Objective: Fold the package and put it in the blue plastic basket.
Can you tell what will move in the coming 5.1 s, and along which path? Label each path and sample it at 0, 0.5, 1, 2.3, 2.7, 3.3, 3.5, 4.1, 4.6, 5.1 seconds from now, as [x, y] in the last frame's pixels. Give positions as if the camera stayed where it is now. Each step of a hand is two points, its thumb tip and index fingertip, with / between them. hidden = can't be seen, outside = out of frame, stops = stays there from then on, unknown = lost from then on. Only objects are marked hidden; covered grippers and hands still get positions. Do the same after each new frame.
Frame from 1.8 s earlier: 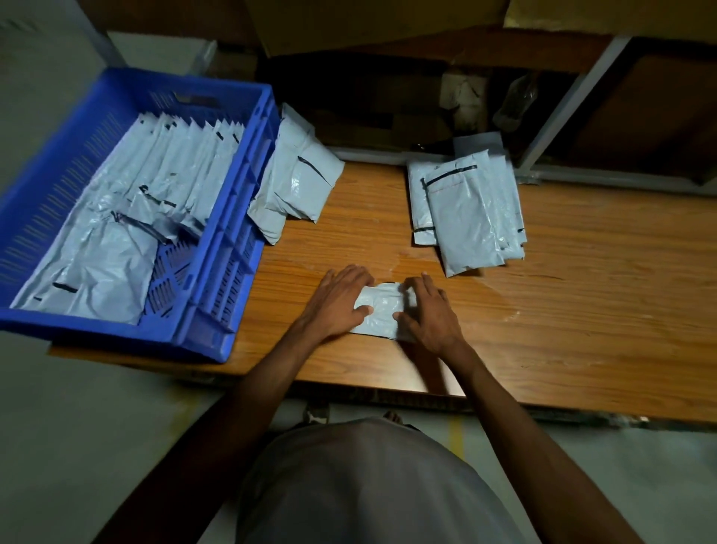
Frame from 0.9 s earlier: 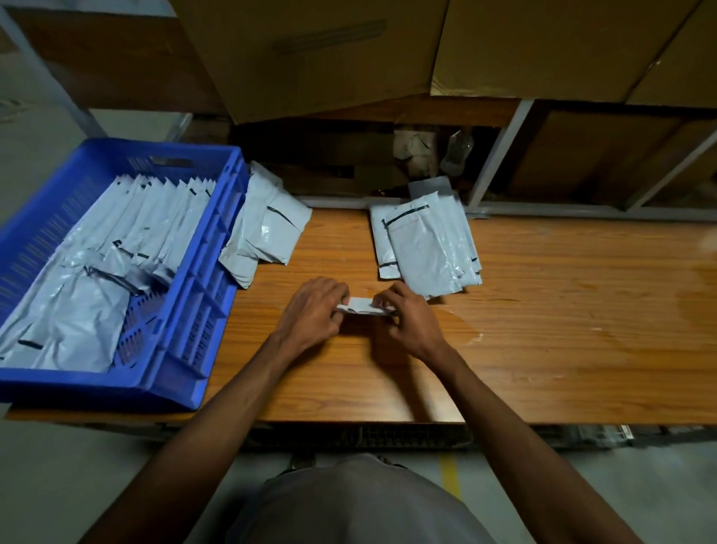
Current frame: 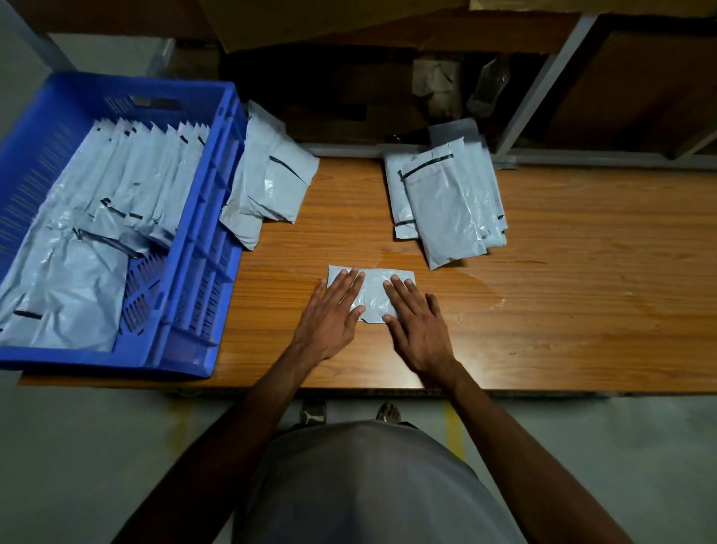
small white plastic mailer: [372, 294] [369, 282] [277, 215] [95, 291] [110, 297] [112, 301] [105, 298] [90, 296] [93, 302] [93, 302]
left hand: [360, 306]/[358, 273] [348, 295]/[358, 271] [259, 226]/[257, 208] [70, 308]/[31, 294] [90, 322]/[65, 292] [85, 319]/[64, 293] [89, 304]/[49, 294] [60, 243]/[41, 227] [177, 175]/[165, 146] [279, 199]/[266, 173]
right hand: [391, 313]/[392, 282] [389, 279]/[388, 271] [299, 209]/[288, 192] [93, 253]/[77, 263] [113, 275]/[76, 269] [106, 268]/[74, 265] [111, 268]/[71, 264] [97, 215]/[77, 201] [211, 162]/[204, 143] [312, 190]/[312, 174]

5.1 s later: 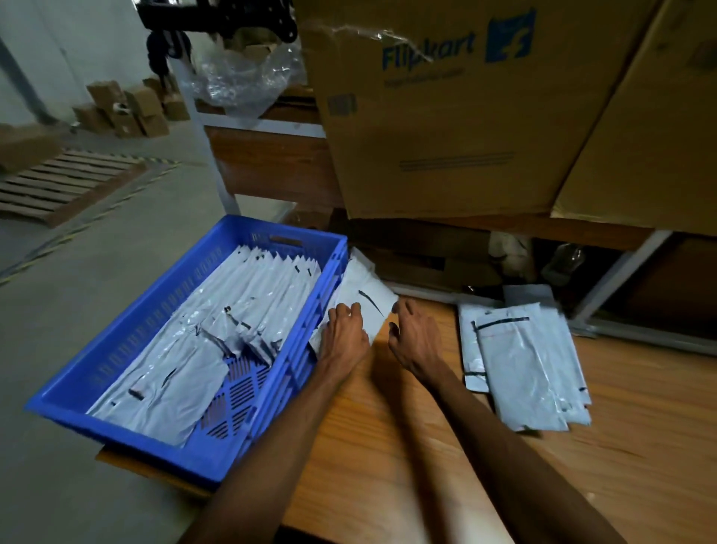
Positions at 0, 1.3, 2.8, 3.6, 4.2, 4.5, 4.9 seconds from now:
white mailer with black stripe: [365, 303] [416, 446] [416, 463] [424, 454] [424, 462] [423, 468] [426, 459]
left hand: [362, 332]/[355, 308] [397, 452]/[397, 420] [405, 439]/[405, 409] [412, 438]/[413, 408] [425, 445]/[420, 414] stops
right hand: [393, 329]/[395, 315] [433, 458]/[434, 431] [431, 453]/[437, 419] [448, 453]/[453, 420] stops

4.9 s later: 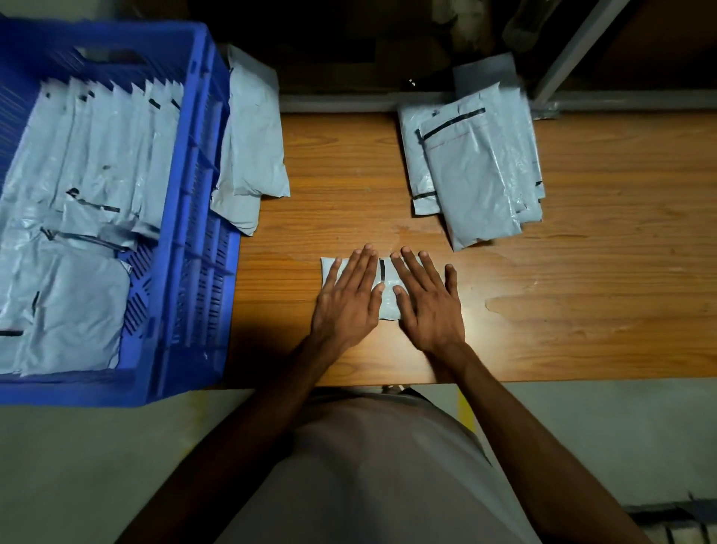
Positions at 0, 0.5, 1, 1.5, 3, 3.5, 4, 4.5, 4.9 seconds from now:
white mailer with black stripe: [384, 288] [376, 307] [377, 300] [376, 298] [383, 300] [384, 297] [383, 298] [373, 298] [371, 296]
left hand: [379, 284]/[372, 255] [361, 298]/[371, 253] [351, 335]/[361, 316] [363, 289]/[362, 258] [378, 296]/[379, 262] [377, 294]/[379, 261] [378, 293]/[380, 260] [360, 298]/[359, 266] [358, 295]/[359, 265]
right hand: [403, 286]/[401, 255] [400, 297]/[388, 263] [403, 341]/[391, 306] [390, 293]/[393, 262] [406, 304]/[406, 271] [406, 299]/[406, 269] [406, 301]/[405, 269] [385, 299]/[386, 268] [385, 296]/[384, 265]

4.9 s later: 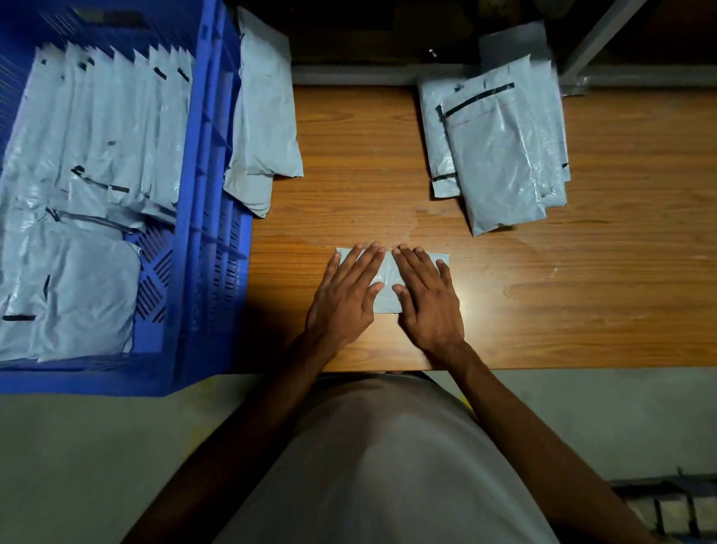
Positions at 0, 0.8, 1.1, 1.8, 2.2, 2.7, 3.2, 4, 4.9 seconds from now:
white mailer with black stripe: [389, 282] [390, 274] [391, 278] [404, 270] [385, 266] [381, 265] [381, 265] [370, 268] [75, 191]
left hand: [376, 280]/[377, 250] [380, 291]/[384, 250] [366, 307]/[359, 260] [355, 280]/[348, 254] [353, 272]/[335, 237] [373, 277]/[368, 244] [373, 274]/[368, 242] [367, 286]/[366, 255] [19, 219]/[2, 201]
right hand: [404, 282]/[403, 250] [398, 290]/[401, 253] [414, 319]/[416, 275] [441, 290]/[459, 250] [420, 284]/[435, 250] [393, 280]/[398, 248] [393, 278]/[397, 247] [390, 276]/[385, 229] [60, 172]/[19, 157]

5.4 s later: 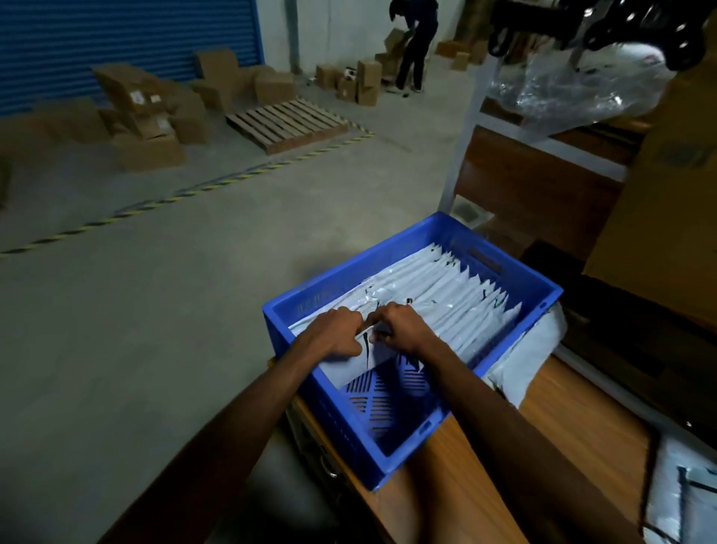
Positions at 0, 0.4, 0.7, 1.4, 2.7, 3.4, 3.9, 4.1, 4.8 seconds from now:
long plain white mailer: [530, 353] [530, 353] [530, 353] [530, 353] [548, 370] [542, 457] outside outside outside
left hand: [354, 346]/[351, 334] [352, 370]/[348, 347] [349, 371]/[345, 350] [381, 320]/[381, 295] [530, 395]/[524, 352] [545, 462]/[553, 446] outside/[557, 522] outside/[556, 523] outside/[561, 525]
right hand: [377, 339]/[366, 329] [380, 346]/[367, 336] [383, 343]/[367, 329] [420, 310]/[416, 297] [568, 428]/[572, 418] [575, 505]/[585, 482] outside outside outside

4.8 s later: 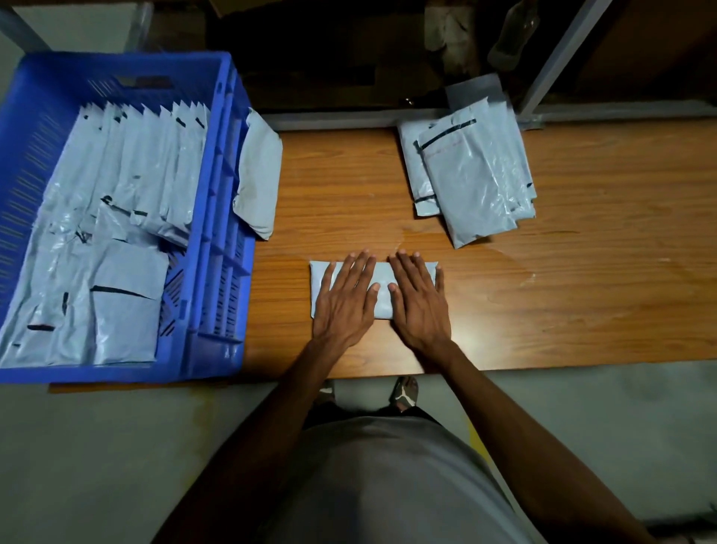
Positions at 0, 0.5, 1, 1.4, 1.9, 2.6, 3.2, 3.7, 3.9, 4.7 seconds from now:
left hand: [372, 284]/[369, 255] [373, 282]/[368, 254] [349, 274]/[347, 250] [349, 278]/[347, 251] [350, 279]/[348, 252] [372, 286]/[366, 256] [372, 285]/[367, 252] [362, 280]/[364, 247] [348, 288]/[357, 243] [360, 290]/[356, 263]
right hand: [398, 284]/[398, 256] [396, 283]/[399, 252] [384, 282]/[385, 255] [378, 284]/[377, 254] [376, 284]/[376, 253] [403, 284]/[404, 255] [400, 282]/[402, 251] [400, 290]/[406, 265] [409, 294]/[408, 266] [389, 290]/[392, 262]

